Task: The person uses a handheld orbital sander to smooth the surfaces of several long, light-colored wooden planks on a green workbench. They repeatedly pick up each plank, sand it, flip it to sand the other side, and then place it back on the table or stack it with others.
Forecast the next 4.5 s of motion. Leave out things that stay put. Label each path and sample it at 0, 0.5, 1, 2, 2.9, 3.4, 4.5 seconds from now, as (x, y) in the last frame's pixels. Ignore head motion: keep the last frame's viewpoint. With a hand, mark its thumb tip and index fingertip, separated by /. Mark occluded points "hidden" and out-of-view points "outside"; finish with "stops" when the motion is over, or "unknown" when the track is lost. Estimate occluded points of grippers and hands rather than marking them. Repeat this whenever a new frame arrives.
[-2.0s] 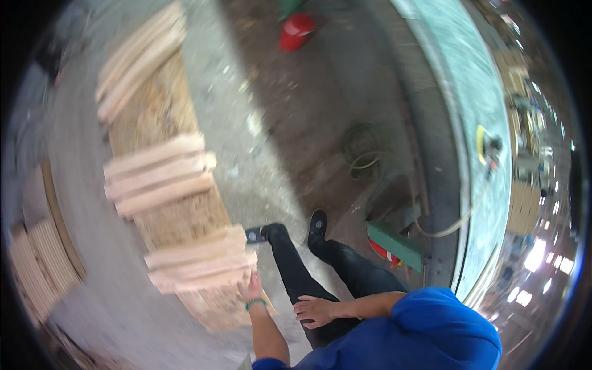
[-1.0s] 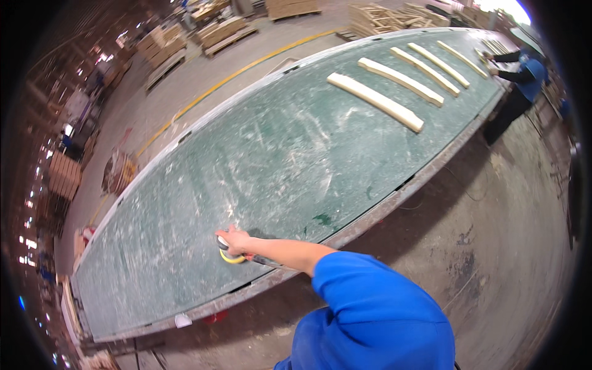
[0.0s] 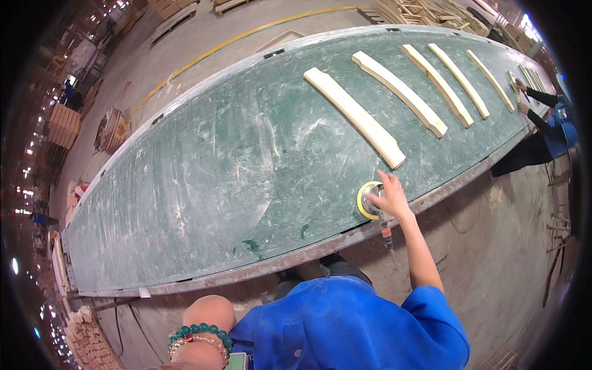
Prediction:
orbital sander with yellow pad: (375, 201) (375, 201) (375, 201) (336, 163) (337, 160) (341, 151) (327, 206)
curved light wooden plank: (357, 114) (350, 112) (298, 203) (294, 207) (293, 208) (294, 206) (297, 205)
right hand: (369, 197)/(380, 170) (357, 139)/(371, 126) (352, 187)/(352, 157) (343, 170)/(331, 143) (340, 165)/(333, 138) (346, 157)/(339, 129) (334, 219)/(319, 191)

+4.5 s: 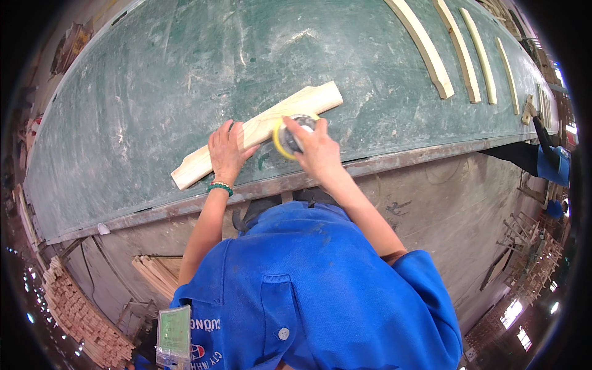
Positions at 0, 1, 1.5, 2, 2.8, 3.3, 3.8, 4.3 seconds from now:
orbital sander with yellow pad: (295, 137) (327, 78) (323, 78) (293, 89) (309, 87) (303, 88) (311, 129) (396, 91)
curved light wooden plank: (257, 129) (257, 129) (255, 131) (255, 130) (245, 134) (241, 137) (256, 142) (294, 135)
left hand: (254, 146)/(239, 122) (256, 144)/(241, 121) (257, 145)/(240, 122) (256, 143)/(240, 120) (257, 143)/(238, 121) (241, 153)/(227, 127) (243, 169)/(236, 138) (269, 199)/(253, 160)
right hand: (301, 153)/(288, 117) (328, 88)/(327, 53) (324, 92)/(322, 57) (291, 99)/(288, 65) (310, 93)/(309, 60) (307, 96)/(300, 63) (314, 140)/(307, 106) (394, 96)/(408, 69)

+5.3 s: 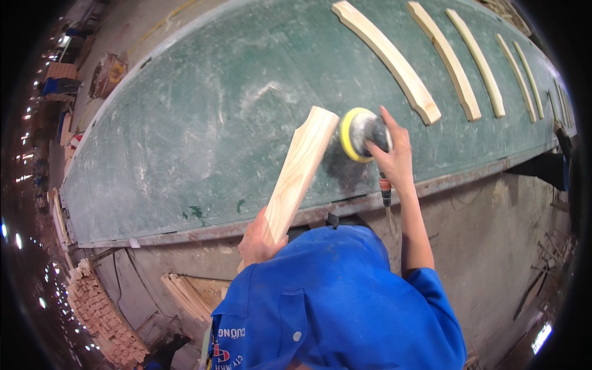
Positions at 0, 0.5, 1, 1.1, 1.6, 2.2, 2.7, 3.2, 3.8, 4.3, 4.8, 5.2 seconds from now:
orbital sander with yellow pad: (364, 135) (323, 181) (330, 168) (324, 181) (366, 113) (351, 121) (338, 168) (389, 128) stops
curved light wooden plank: (290, 190) (297, 202) (298, 203) (296, 202) (304, 200) (306, 198) (303, 202) (286, 160) (191, 71) (185, 96) (221, 115) (279, 121)
left hand: (284, 240)/(262, 209) (296, 242)/(277, 210) (298, 242)/(282, 213) (300, 240)/(285, 212) (299, 242)/(279, 210) (302, 241)/(283, 209) (304, 243)/(287, 215) (288, 215)/(264, 197) (239, 109)/(231, 96) (237, 126)/(228, 97) (274, 134)/(259, 110) (247, 146)/(245, 127)
right hand: (372, 145)/(383, 108) (331, 204)/(318, 169) (335, 196)/(323, 161) (332, 206)/(316, 174) (370, 126)/(365, 92) (357, 132)/(348, 99) (352, 189)/(332, 158) (391, 141)/(396, 106) (362, 140)/(376, 98) (402, 105)/(395, 93) (416, 99)/(407, 82) (430, 100)/(411, 84)

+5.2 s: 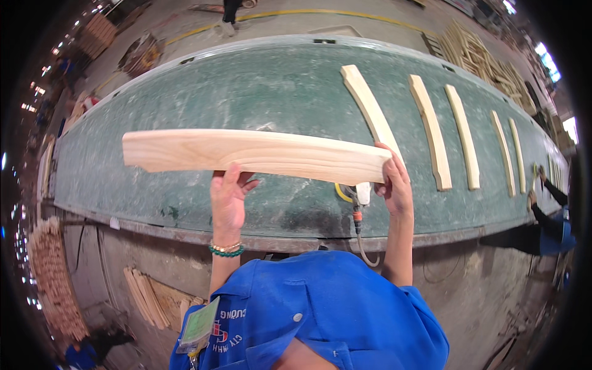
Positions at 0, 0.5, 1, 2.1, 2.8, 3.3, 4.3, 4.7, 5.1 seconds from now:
orbital sander with yellow pad: (352, 191) (352, 191) (352, 191) (355, 180) (369, 161) (370, 159) (356, 204) (356, 196) (356, 194)
curved light wooden plank: (259, 153) (247, 158) (256, 161) stops
curved light wooden plank: (372, 111) (372, 111) (381, 120) (304, 202) (326, 215) (326, 215) (330, 219) (334, 215) (333, 215)
left hand: (233, 166)/(235, 152) (230, 172)/(241, 167) (286, 158)/(297, 156) (292, 247)/(275, 218) (318, 246)/(309, 216) (318, 245)/(309, 214) (320, 249)/(310, 216) stops
right hand: (388, 160)/(377, 146) (410, 176)/(414, 168) (383, 160)/(399, 151) (359, 185)/(372, 158) (368, 167)/(371, 141) (369, 167)/(373, 141) (360, 214)/(353, 187) (354, 211)/(355, 180) (349, 209)/(352, 180)

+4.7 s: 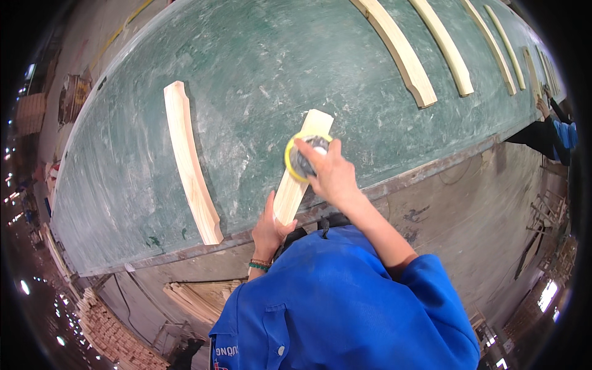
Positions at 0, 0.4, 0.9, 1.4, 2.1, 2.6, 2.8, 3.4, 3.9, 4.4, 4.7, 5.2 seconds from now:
orbital sander with yellow pad: (309, 156) (308, 155) (308, 147) (328, 98) (327, 106) (325, 95) (316, 125) (305, 157) (308, 163) (298, 192) (304, 193) (318, 101)
curved light wooden plank: (290, 191) (289, 192) (291, 192) (294, 186) (293, 189) (293, 185) (290, 187) (288, 193) (287, 194) (291, 175) (292, 176) (292, 187)
right hand: (314, 174)/(299, 140) (307, 175)/(296, 142) (312, 165)/(292, 138) (330, 110)/(314, 78) (331, 120)/(309, 93) (328, 107)/(313, 79) (319, 140)/(308, 107) (315, 171)/(295, 142) (315, 175)/(297, 149) (301, 212)/(281, 191) (312, 206)/(284, 195) (323, 115)/(300, 87)

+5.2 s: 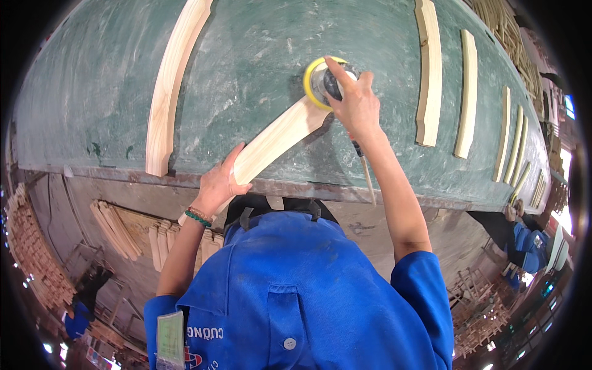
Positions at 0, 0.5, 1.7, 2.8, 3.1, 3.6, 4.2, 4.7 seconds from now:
orbital sander with yellow pad: (330, 83) (323, 76) (335, 139) (313, 82) (309, 84) (329, 69) (309, 140) (290, 161)
right hand: (333, 98)/(329, 61) (322, 90)/(319, 55) (344, 157)/(329, 125) (316, 88)/(306, 53) (312, 92)/(303, 58) (329, 72)/(321, 39) (314, 158)/(297, 128) (299, 177)/(272, 159)

